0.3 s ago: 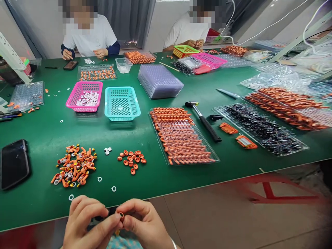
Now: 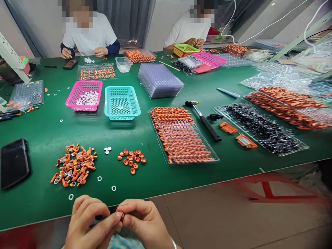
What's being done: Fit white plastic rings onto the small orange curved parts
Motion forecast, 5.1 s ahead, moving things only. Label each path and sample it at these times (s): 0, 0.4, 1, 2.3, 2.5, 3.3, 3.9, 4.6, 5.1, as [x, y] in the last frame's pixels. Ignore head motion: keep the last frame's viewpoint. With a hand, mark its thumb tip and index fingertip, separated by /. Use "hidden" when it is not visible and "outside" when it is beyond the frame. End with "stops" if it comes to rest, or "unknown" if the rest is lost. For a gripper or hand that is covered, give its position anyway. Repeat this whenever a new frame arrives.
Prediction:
orange curved earbud part: [121, 217] [122, 217] [121, 213] [122, 215] [122, 217] [120, 223] [117, 215] [120, 212] [120, 209]
left hand: [110, 217]/[119, 216] [117, 217]/[115, 210] [120, 213]/[119, 207] [113, 217]/[118, 218] [116, 219]/[117, 220] [122, 219]/[126, 214] [114, 211]/[119, 210] [111, 214]/[120, 209] [111, 213]/[123, 209]
right hand: [122, 222]/[121, 213] [121, 217]/[117, 215] [123, 212]/[122, 206] [115, 219]/[123, 218] [115, 221]/[123, 221] [124, 217]/[122, 226] [130, 221]/[124, 215] [122, 216]/[120, 211] [120, 214]/[120, 210]

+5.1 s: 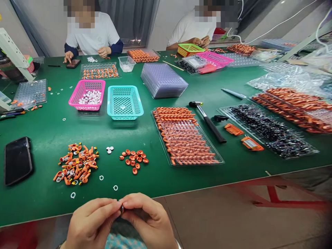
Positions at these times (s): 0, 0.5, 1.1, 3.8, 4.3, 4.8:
orange curved earbud part: [122, 209] [120, 210] [120, 215] [145, 171] [192, 118] hidden
left hand: [113, 212]/[125, 208] [123, 210]/[121, 227] [121, 212]/[118, 235] unknown
right hand: [122, 213]/[122, 209] [123, 213]/[121, 210] [124, 216]/[121, 214] [148, 165]/[147, 171] [187, 116]/[187, 111] [184, 115]/[175, 116]

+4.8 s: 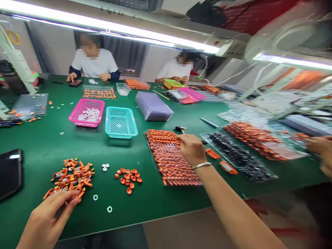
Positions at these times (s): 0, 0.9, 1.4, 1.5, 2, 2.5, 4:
pile of orange curved parts: [72, 178] [78, 187] [76, 185] stops
left hand: [78, 206]/[78, 196] [81, 175]/[81, 163] [94, 205]/[97, 205] [90, 205]/[93, 207] [89, 206]/[92, 214] [92, 208]/[91, 214] [96, 211]/[98, 212]
right hand: [173, 138]/[166, 139] [111, 196]/[106, 198] [115, 203]/[109, 207] [119, 203]/[112, 205] [124, 206]/[119, 209] [113, 204]/[108, 195] [103, 215]/[104, 212]

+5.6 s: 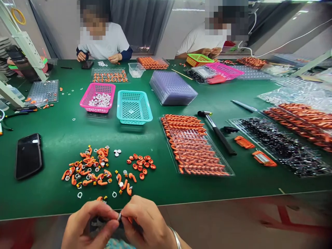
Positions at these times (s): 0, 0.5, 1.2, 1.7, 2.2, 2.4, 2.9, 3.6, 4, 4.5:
orange curved earbud part: [123, 219] [124, 247] [127, 245] [150, 192] [149, 192] [145, 191] [146, 191] [144, 193] [135, 208] [134, 210]
small white disc: [117, 154] [117, 154] [117, 154] [117, 154] [120, 174] [121, 182] stops
right hand: [126, 215]/[123, 223] [127, 245]/outside [133, 246]/[126, 247] [147, 191]/[144, 193] [142, 188]/[142, 195] [138, 188]/[138, 193] [138, 188]/[139, 194] [136, 190]/[135, 196] [126, 207]/[129, 213] [125, 209]/[129, 214]

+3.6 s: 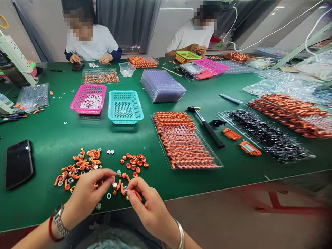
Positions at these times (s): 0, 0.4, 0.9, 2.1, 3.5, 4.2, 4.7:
orange curved earbud part: [136, 194] [128, 210] [127, 211] [127, 216] [141, 188] [134, 210] [133, 205]
small round orange cap: [122, 161] [122, 161] [122, 161] [122, 161] [120, 171] [118, 198] [118, 207]
left hand: [111, 178]/[115, 178] [115, 210]/[119, 206] [114, 211]/[118, 208] [110, 220]/[107, 208] [118, 171]/[125, 171] [118, 203]/[122, 196] [120, 213]/[120, 206]
right hand: [128, 191]/[128, 197] [119, 209]/[122, 215] [118, 211]/[122, 216] [119, 220]/[118, 221] [136, 188]/[135, 193] [129, 211]/[125, 214] [126, 205]/[128, 212]

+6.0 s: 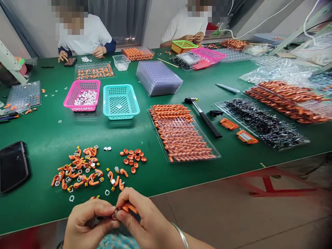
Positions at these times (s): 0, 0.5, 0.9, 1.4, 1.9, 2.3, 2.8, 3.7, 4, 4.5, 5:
orange curved earbud part: [128, 208] [127, 212] [126, 204] [126, 208] [130, 219] [120, 213] [123, 211] [121, 219] stops
small round orange cap: [114, 216] [114, 221] [113, 211] [114, 214] [114, 213] [114, 212] [113, 214] [118, 221] stops
left hand: [119, 220]/[115, 215] [119, 227]/[115, 223] [117, 217]/[113, 212] [112, 220]/[115, 215] [114, 226]/[123, 228] [117, 217]/[114, 212] [116, 221]/[112, 212] [125, 233]/[120, 216] [123, 226]/[120, 213] [114, 226]/[121, 222] [114, 225]/[119, 222]
right hand: [119, 212]/[119, 215] [117, 219]/[120, 224] [118, 211]/[120, 217] [119, 215]/[116, 217] [113, 240]/[123, 225] [115, 213]/[115, 213] [116, 217]/[117, 210] [119, 220]/[119, 213] [122, 222]/[122, 211] [122, 227]/[118, 215] [122, 224]/[118, 215]

